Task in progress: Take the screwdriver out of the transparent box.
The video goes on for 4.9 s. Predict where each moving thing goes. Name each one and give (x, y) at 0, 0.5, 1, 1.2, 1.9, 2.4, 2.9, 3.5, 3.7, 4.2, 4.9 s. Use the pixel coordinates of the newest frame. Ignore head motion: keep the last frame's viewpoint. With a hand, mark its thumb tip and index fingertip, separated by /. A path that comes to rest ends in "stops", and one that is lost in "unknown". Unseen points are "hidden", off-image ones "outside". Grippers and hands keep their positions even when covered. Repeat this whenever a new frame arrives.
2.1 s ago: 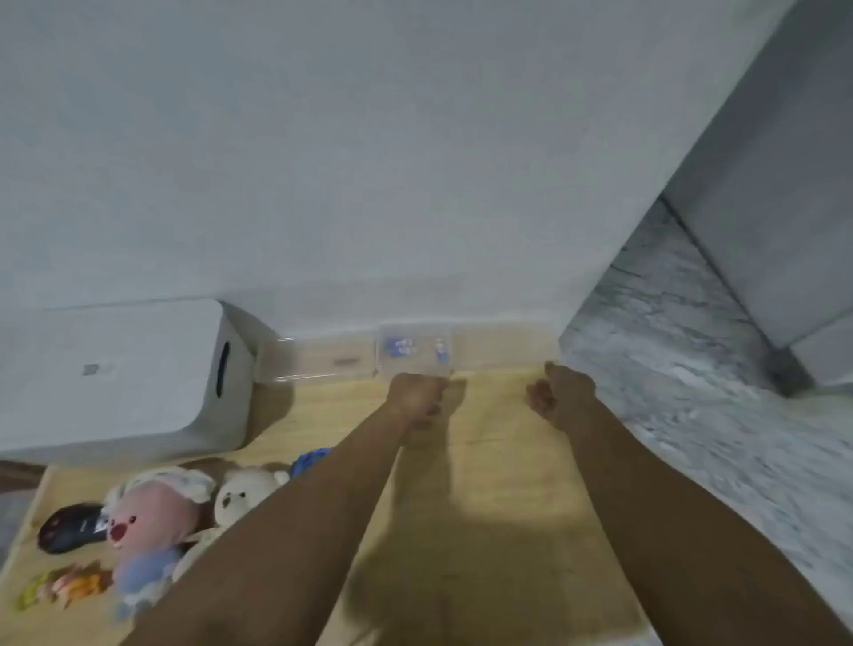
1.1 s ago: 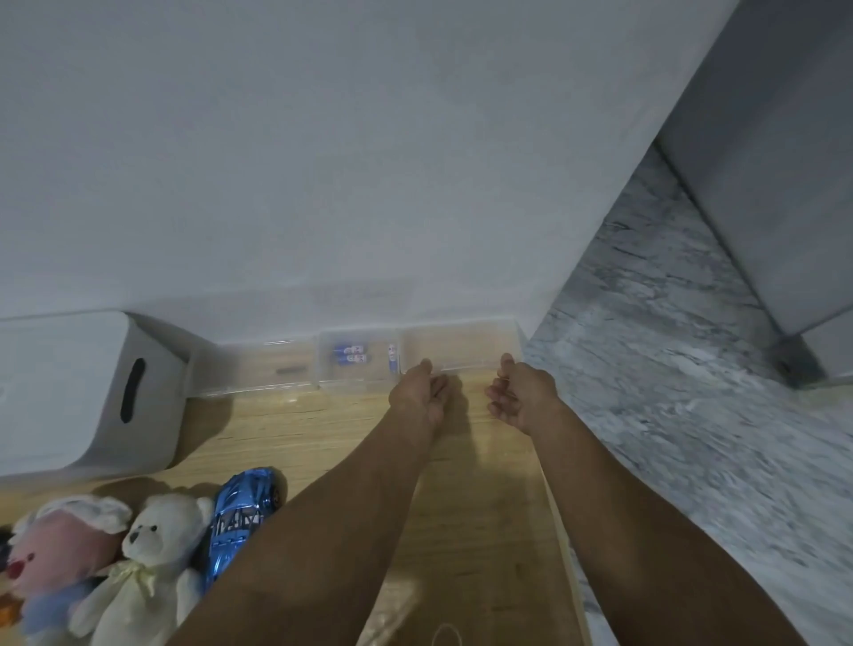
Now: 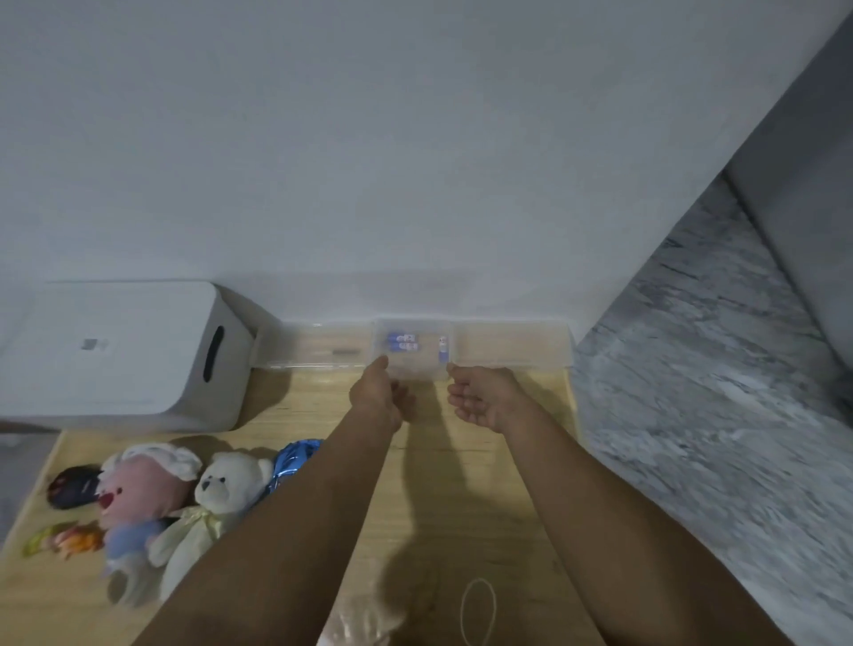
left hand: (394, 358)/(401, 374) (380, 359)/(390, 379) (380, 356)/(389, 374) (363, 349)/(392, 367) (288, 371)/(290, 377) (285, 366)/(292, 365) (284, 362)/(290, 358) (259, 347)/(270, 351) (280, 390)/(279, 351) (280, 406)/(275, 351) (283, 411)/(274, 349)
right hand: (444, 367)/(448, 379) (416, 362)/(406, 386) (423, 358)/(411, 375) (424, 353)/(411, 371) (350, 386)/(354, 399) (336, 359)/(339, 371) (336, 355)/(335, 368) (336, 363)/(331, 347) (335, 356)/(323, 336) (342, 347)/(335, 346) (339, 356)/(325, 361)

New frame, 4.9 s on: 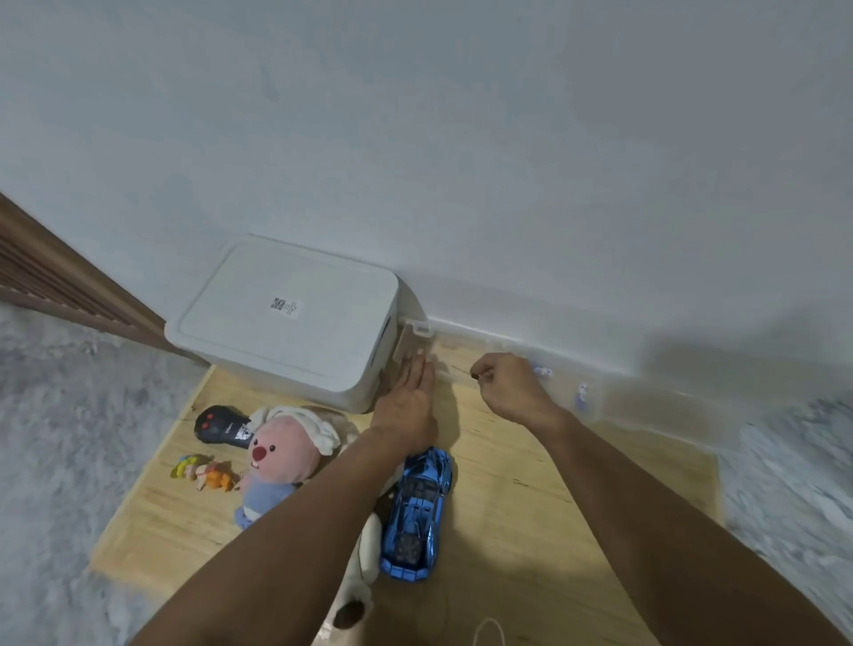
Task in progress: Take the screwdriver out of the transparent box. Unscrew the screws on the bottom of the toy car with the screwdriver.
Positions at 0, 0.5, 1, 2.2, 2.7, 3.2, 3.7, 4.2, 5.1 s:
blue toy car: (417, 514) (417, 514) (445, 532) (495, 465) (498, 452) (507, 445) (540, 468) (529, 460) (524, 456)
small black screwdriver: (473, 376) (469, 399) (475, 437) (517, 357) (513, 322) (509, 309) (509, 303) (504, 308) (494, 305)
black battery cover: hidden hidden hidden (473, 428) (473, 410) (482, 401) (503, 410) (498, 406) (496, 403)
left hand: (421, 413)/(426, 349) (406, 433)/(407, 418) (454, 509)/(404, 467) (480, 414)/(480, 405) (473, 409)/(479, 401) (472, 377)/(425, 317) (482, 374)/(495, 335) (483, 378)/(460, 318) (480, 377)/(445, 317)
right hand: (491, 376)/(471, 375) (492, 407)/(479, 398) (510, 456)/(485, 453) (545, 368)/(565, 354) (545, 337)/(555, 315) (539, 323)/(549, 299) (536, 317)/(547, 300) (524, 333)/(534, 321) (524, 321)/(511, 302)

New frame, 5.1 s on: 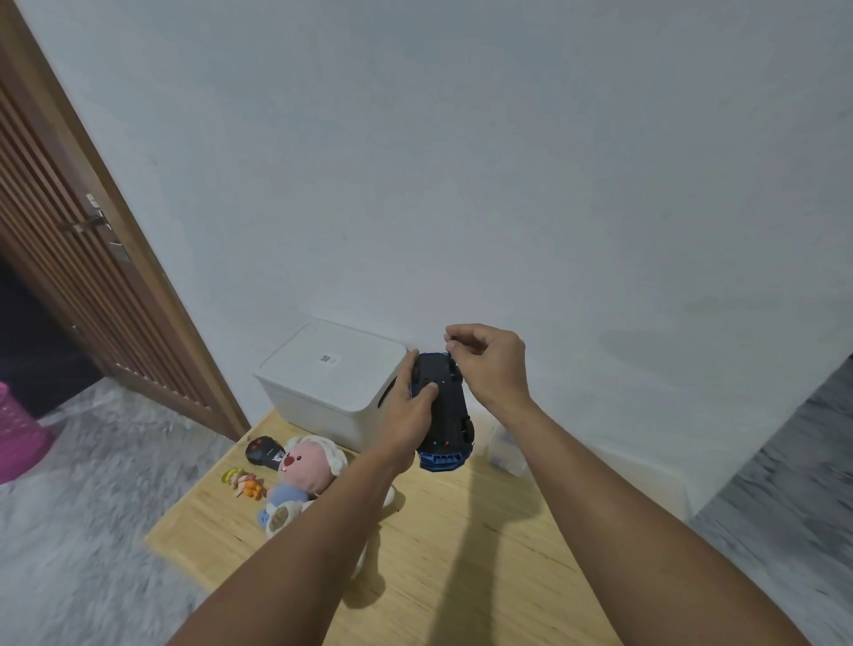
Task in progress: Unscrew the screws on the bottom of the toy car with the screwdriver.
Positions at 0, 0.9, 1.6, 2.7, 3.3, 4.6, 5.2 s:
blue toy car: (443, 410) (444, 409) (448, 409) (447, 412) (443, 411) (452, 411) (450, 429)
black battery cover: (445, 406) (447, 405) (451, 405) (449, 406) (446, 405) (453, 406) (453, 424)
left hand: (433, 383)/(418, 349) (434, 382)/(433, 359) (437, 382)/(436, 359) (426, 379)/(437, 363) (422, 377)/(433, 362) (431, 378)/(440, 362) (429, 394)/(440, 377)
right hand: (454, 343)/(448, 332) (452, 339)/(447, 331) (447, 340)/(445, 328) (449, 343)/(449, 331) (459, 344)/(456, 332) (455, 341)/(454, 330) (456, 397)/(451, 398)

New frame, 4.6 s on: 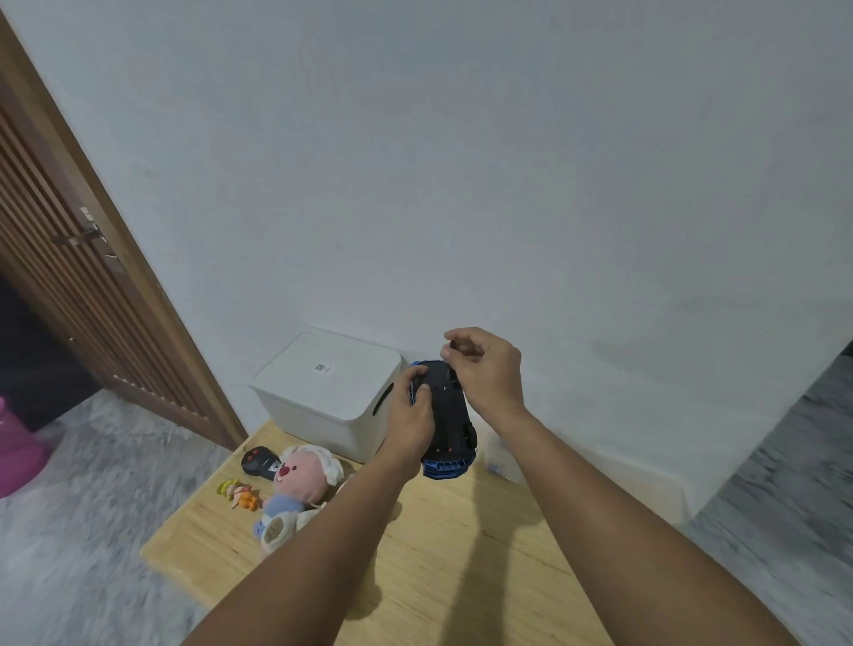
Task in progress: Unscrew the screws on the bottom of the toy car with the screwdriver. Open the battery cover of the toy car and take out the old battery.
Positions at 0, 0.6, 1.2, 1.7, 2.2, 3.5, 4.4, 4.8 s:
blue toy car: (445, 418) (444, 436) (441, 471) (424, 517) (425, 529) (441, 541) (428, 534) (430, 535)
small black screwdriver: (452, 350) hidden hidden hidden hidden (486, 541) stops
black battery cover: (446, 413) (446, 431) (442, 464) (425, 508) (428, 519) (440, 527) (507, 511) (510, 514)
left hand: (423, 385)/(432, 369) (422, 402)/(433, 384) (424, 438)/(435, 421) (404, 481)/(411, 466) (409, 495)/(416, 480) (423, 520)/(438, 481) (417, 513)/(416, 479) (417, 513)/(418, 480)
right hand: (447, 347)/(446, 336) (449, 404)/(445, 405) (460, 442)/(453, 433) (494, 539)/(490, 539) (499, 542)/(495, 541) (449, 512)/(432, 507) (518, 521)/(522, 506) (522, 529)/(529, 520)

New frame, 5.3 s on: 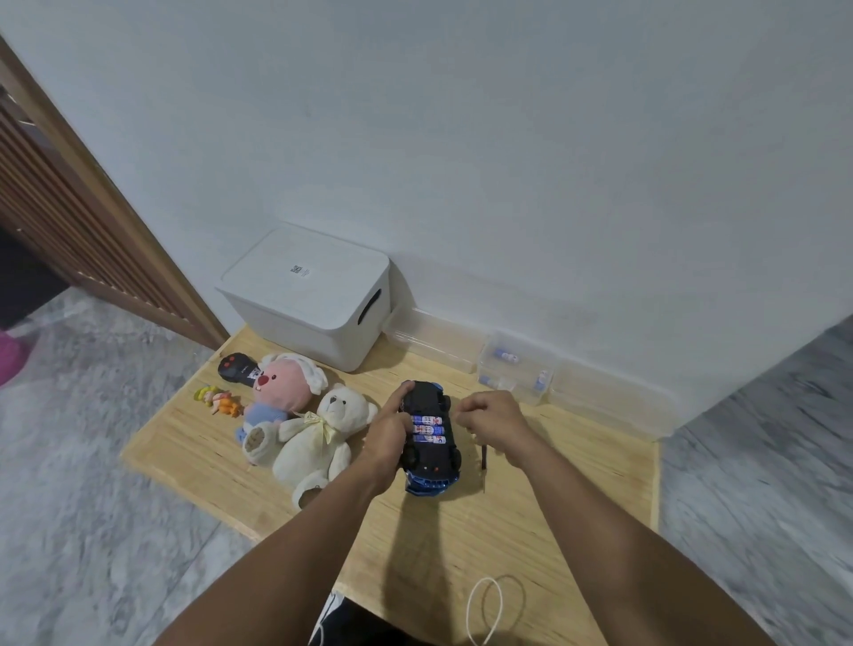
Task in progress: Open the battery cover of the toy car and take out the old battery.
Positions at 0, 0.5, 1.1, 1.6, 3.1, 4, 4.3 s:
blue toy car: (428, 438) (435, 432) (442, 433) (444, 429) (438, 415) (434, 400) (439, 405)
bunch of blue batteries: (428, 429) (435, 425) (440, 420) (446, 426) (473, 397) (481, 415) (477, 388)
left hand: (410, 433)/(419, 384) (428, 434)/(422, 376) (430, 439)/(421, 379) (429, 447)/(425, 375) (415, 408)/(415, 357) (416, 393)/(411, 348) (422, 394)/(416, 349)
right hand: (456, 416)/(450, 413) (453, 423)/(448, 425) (442, 402)/(452, 402) (448, 415)/(438, 414) (466, 380)/(453, 377) (472, 402)/(456, 406) (445, 397)/(453, 389)

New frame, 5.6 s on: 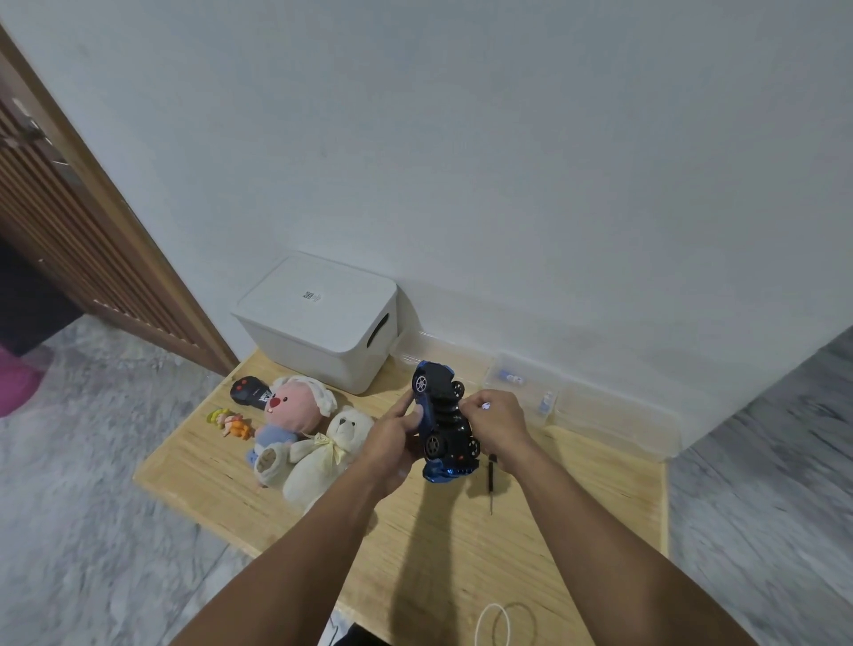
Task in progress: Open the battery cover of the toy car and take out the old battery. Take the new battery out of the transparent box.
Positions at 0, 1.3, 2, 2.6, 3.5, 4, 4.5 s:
blue toy car: (444, 421) (431, 459) (427, 449) stops
bunch of blue batteries: (485, 406) (515, 482) (599, 464) (619, 452) (616, 416) stops
left hand: (422, 409)/(433, 391) (451, 469)/(410, 452) (542, 431)/(538, 425) (580, 398)/(581, 404) (593, 398)/(570, 392) (564, 431)/(584, 399) (564, 420)/(578, 402)
right hand: (461, 401)/(459, 411) (520, 458)/(509, 447) (601, 438)/(597, 433) (620, 427)/(618, 422) (645, 432)/(642, 434) (654, 457)/(657, 440) (654, 453)/(655, 451)

